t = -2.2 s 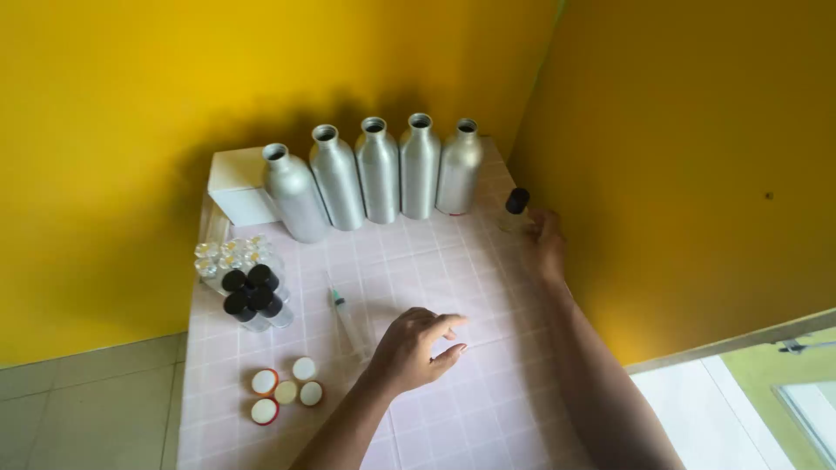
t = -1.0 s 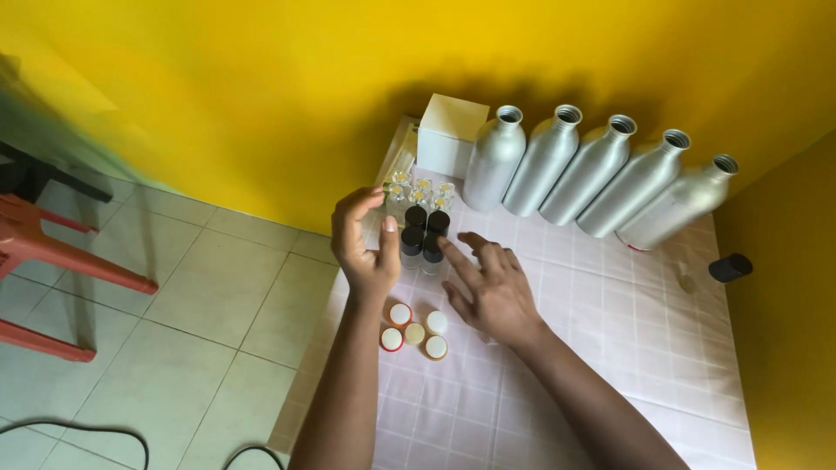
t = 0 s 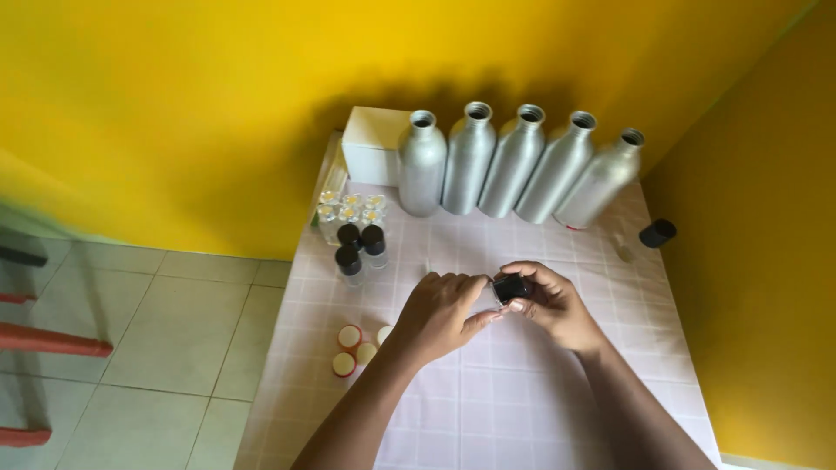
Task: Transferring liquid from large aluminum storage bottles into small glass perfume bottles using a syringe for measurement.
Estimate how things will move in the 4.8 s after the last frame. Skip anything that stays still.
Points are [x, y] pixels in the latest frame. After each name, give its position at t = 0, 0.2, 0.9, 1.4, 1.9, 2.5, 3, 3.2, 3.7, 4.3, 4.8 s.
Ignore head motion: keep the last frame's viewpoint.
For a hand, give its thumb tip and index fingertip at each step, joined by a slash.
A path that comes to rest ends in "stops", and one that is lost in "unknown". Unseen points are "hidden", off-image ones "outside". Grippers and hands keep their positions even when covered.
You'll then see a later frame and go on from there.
small clear glass perfume bottle: [489, 296] [490, 299] [476, 279] [458, 282] [465, 283] [480, 297] [471, 288] [473, 288] [460, 284] [438, 272] [435, 271]
black perfume bottle cap: [511, 287] [513, 288] [551, 257] [595, 244] stops
black spray pump with dip tube: hidden hidden [502, 271] [476, 268] [492, 274] [503, 292] [503, 283] [506, 283] [570, 264] [570, 268] [571, 271]
left hand: [491, 312]/[485, 281] [497, 314]/[492, 282] [488, 289]/[484, 258] [481, 283]/[465, 255] [484, 285]/[477, 260] [490, 307]/[484, 284] [482, 303]/[475, 272] [483, 302]/[476, 271] [479, 289]/[462, 266] [457, 271]/[432, 253] [455, 271]/[430, 254]
right hand: [509, 304]/[506, 268] [516, 301]/[510, 271] [552, 257]/[550, 241] [584, 256]/[601, 238] [540, 266]/[536, 257] [500, 287]/[499, 292] [497, 297]/[505, 251] [496, 301]/[499, 262] [563, 266]/[554, 254] [560, 270]/[571, 267] [465, 328]/[473, 300]

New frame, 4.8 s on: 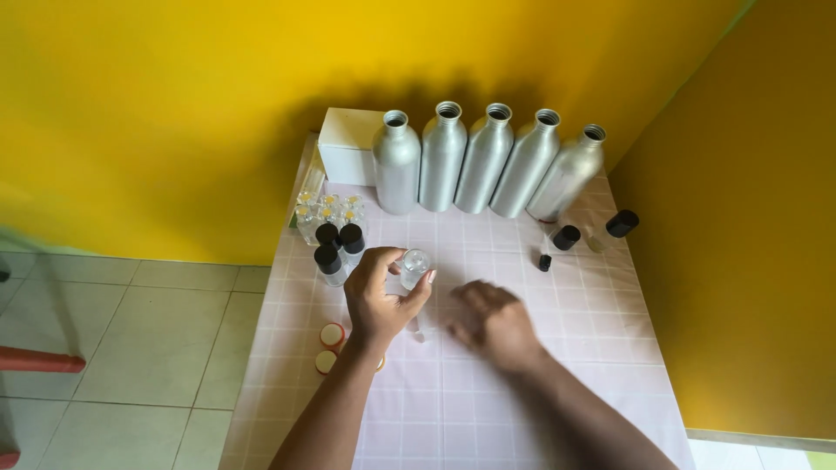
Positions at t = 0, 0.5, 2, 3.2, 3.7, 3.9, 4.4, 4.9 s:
small clear glass perfume bottle: [413, 269] [412, 267] [476, 299] stops
clear plastic syringe: [415, 322] [425, 316] [683, 70] [613, 101] [614, 100] [618, 99] [625, 98] [626, 99]
left hand: [432, 268]/[407, 252] [430, 268]/[409, 247] [487, 315]/[477, 285] stops
right hand: [446, 324]/[453, 296] [425, 329]/[423, 313] [738, 43]/[717, 17] [627, 69]/[616, 66] [629, 68]/[618, 66] [635, 63]/[621, 65] [653, 59]/[634, 62] [650, 60]/[634, 60]

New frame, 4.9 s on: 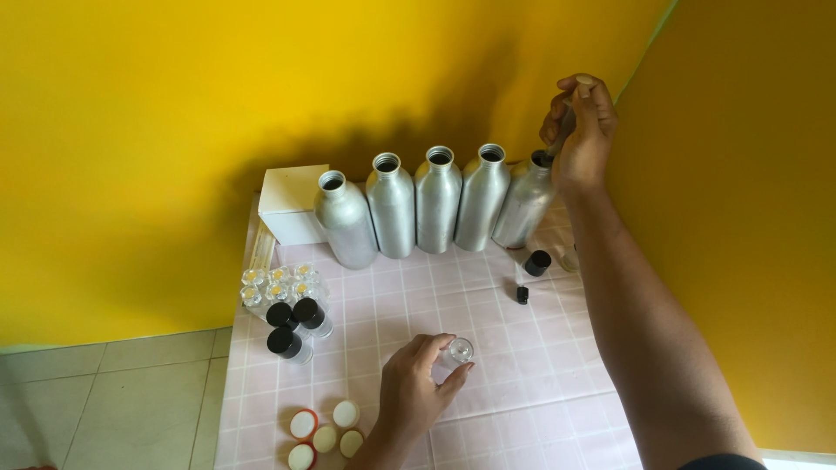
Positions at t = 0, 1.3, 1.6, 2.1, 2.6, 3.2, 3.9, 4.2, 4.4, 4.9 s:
clear plastic syringe: [564, 127] [574, 116] [570, 115] [545, 140] [548, 141] [548, 142] [553, 139] stops
right hand: [581, 86]/[565, 87] [603, 80]/[562, 88] [588, 85]/[567, 92] [547, 113]/[544, 108] [554, 115]/[549, 109] [551, 113]/[541, 107] [560, 106]/[549, 99] stops

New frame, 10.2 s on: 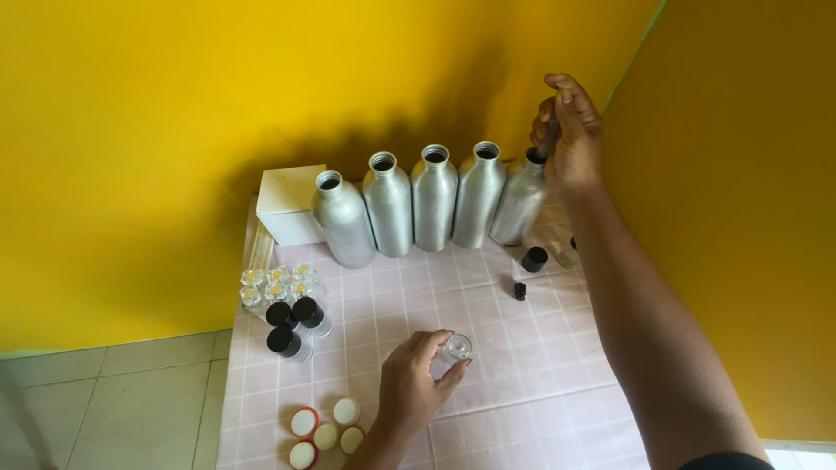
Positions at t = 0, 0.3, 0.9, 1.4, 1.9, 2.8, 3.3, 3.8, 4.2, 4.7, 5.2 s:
right hand: [559, 93]/[550, 80] [557, 93]/[549, 80] [559, 93]/[548, 94] [559, 101]/[552, 97] [555, 97]/[541, 94] [560, 92]/[544, 89] [562, 90]/[547, 88] [563, 90]/[548, 86] [562, 90]/[548, 85] [561, 90]/[547, 81] [583, 74]/[562, 59]

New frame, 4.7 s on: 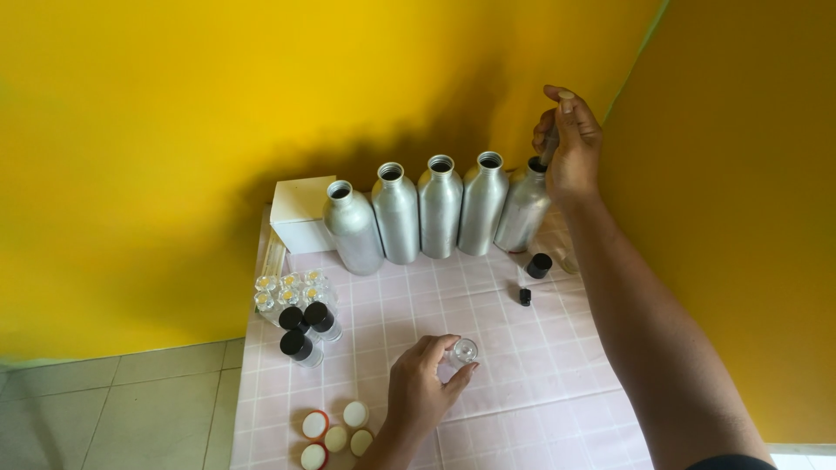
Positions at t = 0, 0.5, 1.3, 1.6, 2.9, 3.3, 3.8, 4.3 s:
clear plastic syringe: [553, 137] [558, 128] [580, 102] [585, 95] [617, 131] [606, 79] [591, 87] [590, 89]
right hand: [562, 102]/[548, 93] [582, 86]/[562, 73] [596, 69]/[594, 44] [594, 70]/[590, 45] [727, 92]/[618, 130] [681, 33]/[607, 72] [645, 30]/[588, 67] [642, 32]/[584, 70]

